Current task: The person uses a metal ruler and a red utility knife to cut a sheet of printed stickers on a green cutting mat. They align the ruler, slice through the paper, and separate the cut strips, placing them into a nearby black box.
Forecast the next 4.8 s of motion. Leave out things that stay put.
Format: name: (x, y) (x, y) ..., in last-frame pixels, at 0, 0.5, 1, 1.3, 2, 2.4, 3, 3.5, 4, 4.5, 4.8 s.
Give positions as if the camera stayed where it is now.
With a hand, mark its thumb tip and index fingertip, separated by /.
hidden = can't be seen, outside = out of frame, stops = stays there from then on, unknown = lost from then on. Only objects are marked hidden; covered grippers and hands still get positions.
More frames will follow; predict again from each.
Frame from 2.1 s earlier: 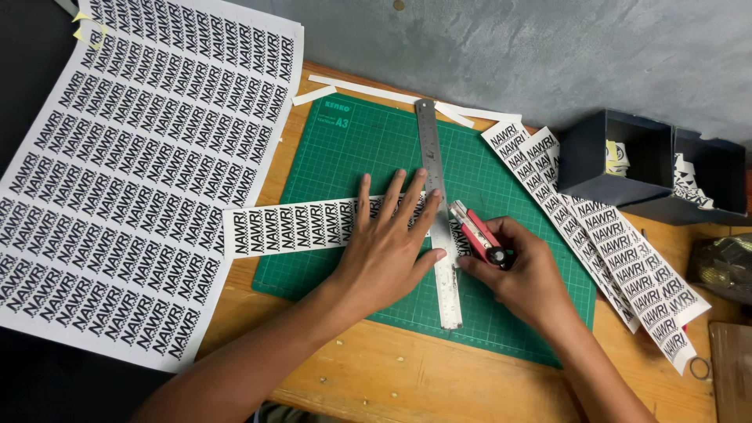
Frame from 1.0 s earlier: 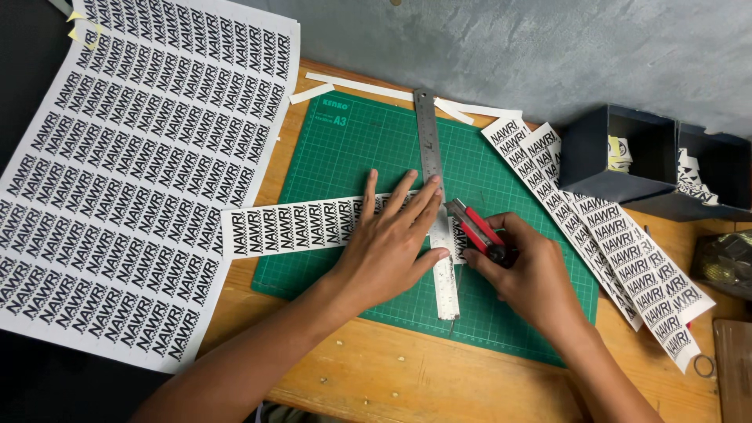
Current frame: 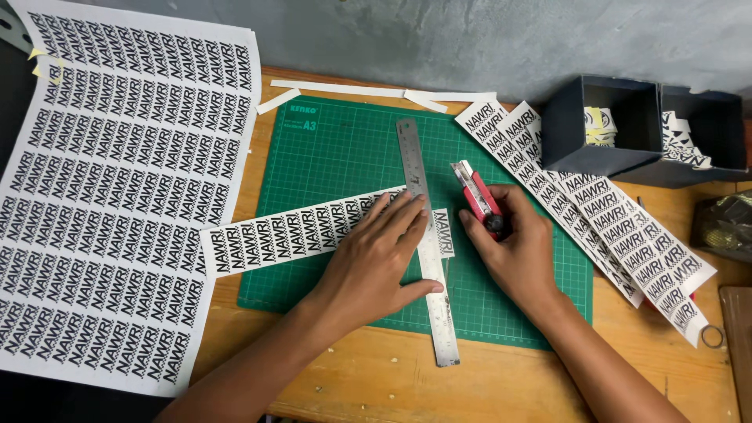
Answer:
right hand: (463, 216)/(480, 199) (463, 216)/(480, 199) (463, 217)/(479, 199) (464, 216)/(480, 198) (464, 216)/(480, 198) (463, 217)/(479, 199) (463, 217)/(480, 198) (463, 217)/(480, 198) (463, 217)/(480, 197) (463, 217)/(479, 197) (472, 229)/(479, 180)

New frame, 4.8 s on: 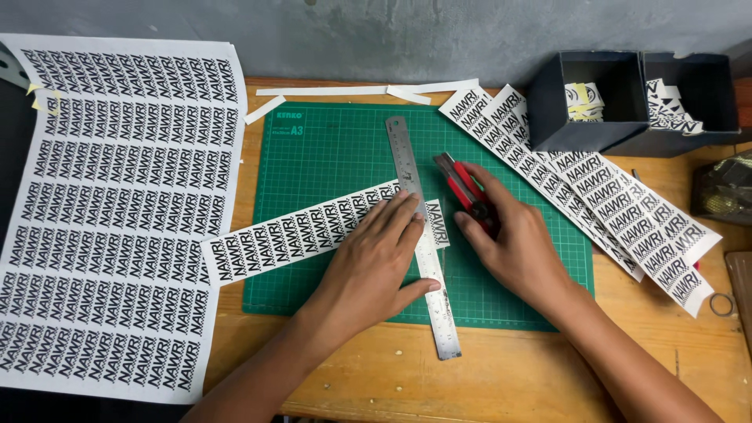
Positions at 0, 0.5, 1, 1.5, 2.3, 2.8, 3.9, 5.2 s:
red utility knife: (466, 192) (449, 229) (446, 229) (454, 223) (444, 227) (445, 229) (454, 277) (481, 188)
right hand: (462, 218)/(465, 169) (454, 260)/(447, 207) (453, 257)/(442, 206) (458, 253)/(455, 202) (447, 257)/(440, 205) (458, 263)/(440, 212) (466, 326)/(453, 256) (458, 251)/(457, 198)

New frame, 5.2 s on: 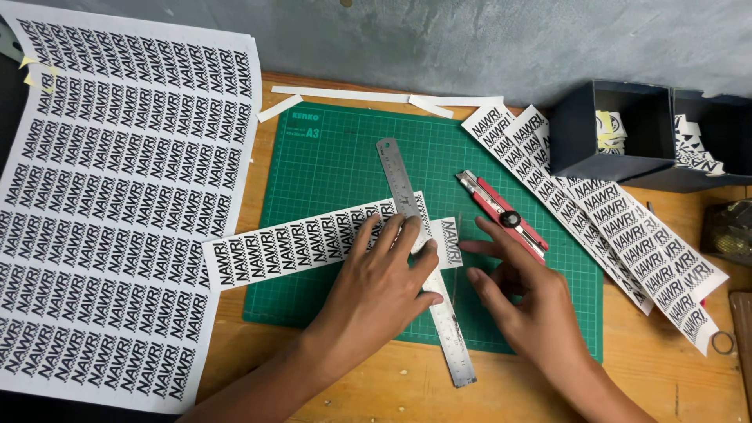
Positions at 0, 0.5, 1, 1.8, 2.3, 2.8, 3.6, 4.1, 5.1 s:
single NAWRI sticker: (450, 242) (450, 242) (461, 250) (462, 266) (474, 265) (475, 251) (476, 247) (501, 219) (687, 161)
thin white paper offcut: (436, 240) (436, 240) (450, 247) (452, 268) (460, 278) (471, 268) (476, 283) (477, 276) (621, 266)
left hand: (439, 298)/(429, 247) (439, 296)/(430, 251) (438, 296)/(443, 242) (458, 275)/(454, 236) (459, 270)/(450, 278) (452, 255)/(447, 263) (456, 262)/(445, 275) (455, 259)/(452, 256) (616, 235)/(693, 138)
right hand: (474, 274)/(477, 220) (478, 272)/(490, 207) (471, 269)/(487, 200) (474, 269)/(491, 200) (481, 271)/(481, 267) (491, 261)/(485, 257) (509, 248)/(503, 262) (526, 234)/(521, 232) (708, 184)/(693, 187)

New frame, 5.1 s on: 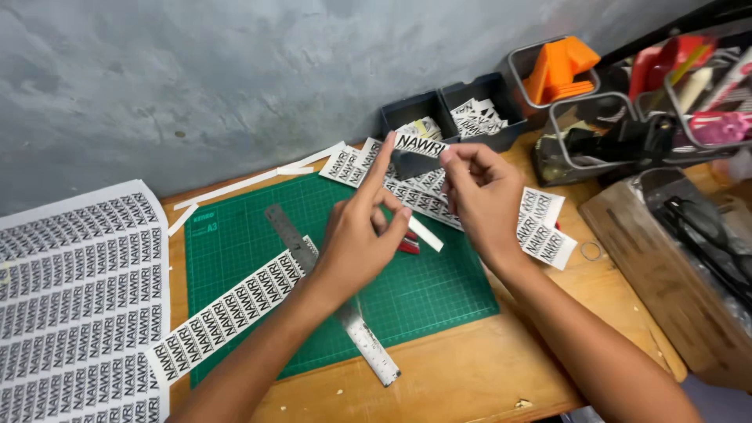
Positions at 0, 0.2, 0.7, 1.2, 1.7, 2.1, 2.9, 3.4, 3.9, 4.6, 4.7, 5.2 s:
red utility knife: (404, 241) (404, 241) (404, 241) (404, 241) (365, 218) (371, 222) (361, 228) (363, 226) (365, 226) (380, 212) (379, 213) (374, 217)
single NAWRI sticker: (421, 146) (467, 114) (464, 111) hidden hidden hidden hidden hidden hidden hidden hidden hidden
thin white paper offcut: (424, 233) (466, 201) (463, 169) (337, 216) hidden hidden hidden hidden hidden hidden hidden hidden
left hand: (403, 214)/(392, 135) (445, 184)/(440, 108) (453, 156)/(448, 95) (319, 213)/(318, 205) (278, 265)/(276, 247) (323, 307)/(293, 264) (325, 301)/(296, 253) (334, 304)/(291, 250) (334, 303)/(291, 249) (336, 304)/(295, 254) stops
right hand: (448, 152)/(442, 159) (491, 125)/(485, 121) (481, 131)/(480, 104) (352, 220)/(343, 206) (349, 232)/(346, 210) (365, 240)/(364, 220) (341, 228)/(335, 224) (336, 238)/(335, 217) (341, 236)/(341, 216) (353, 229)/(357, 193) stops

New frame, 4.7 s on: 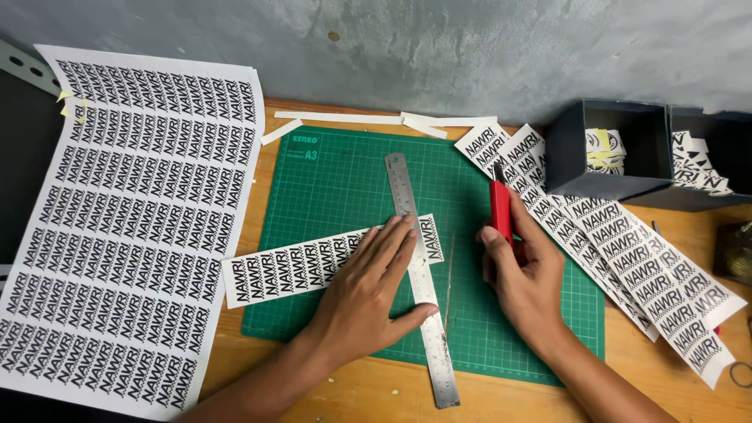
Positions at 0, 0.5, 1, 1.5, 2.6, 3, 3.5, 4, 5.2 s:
red utility knife: (502, 210) (494, 212) (494, 213) (492, 214) stops
right hand: (490, 229)/(507, 187) (485, 232)/(503, 189) (483, 232)/(500, 189) (480, 233)/(495, 189) stops

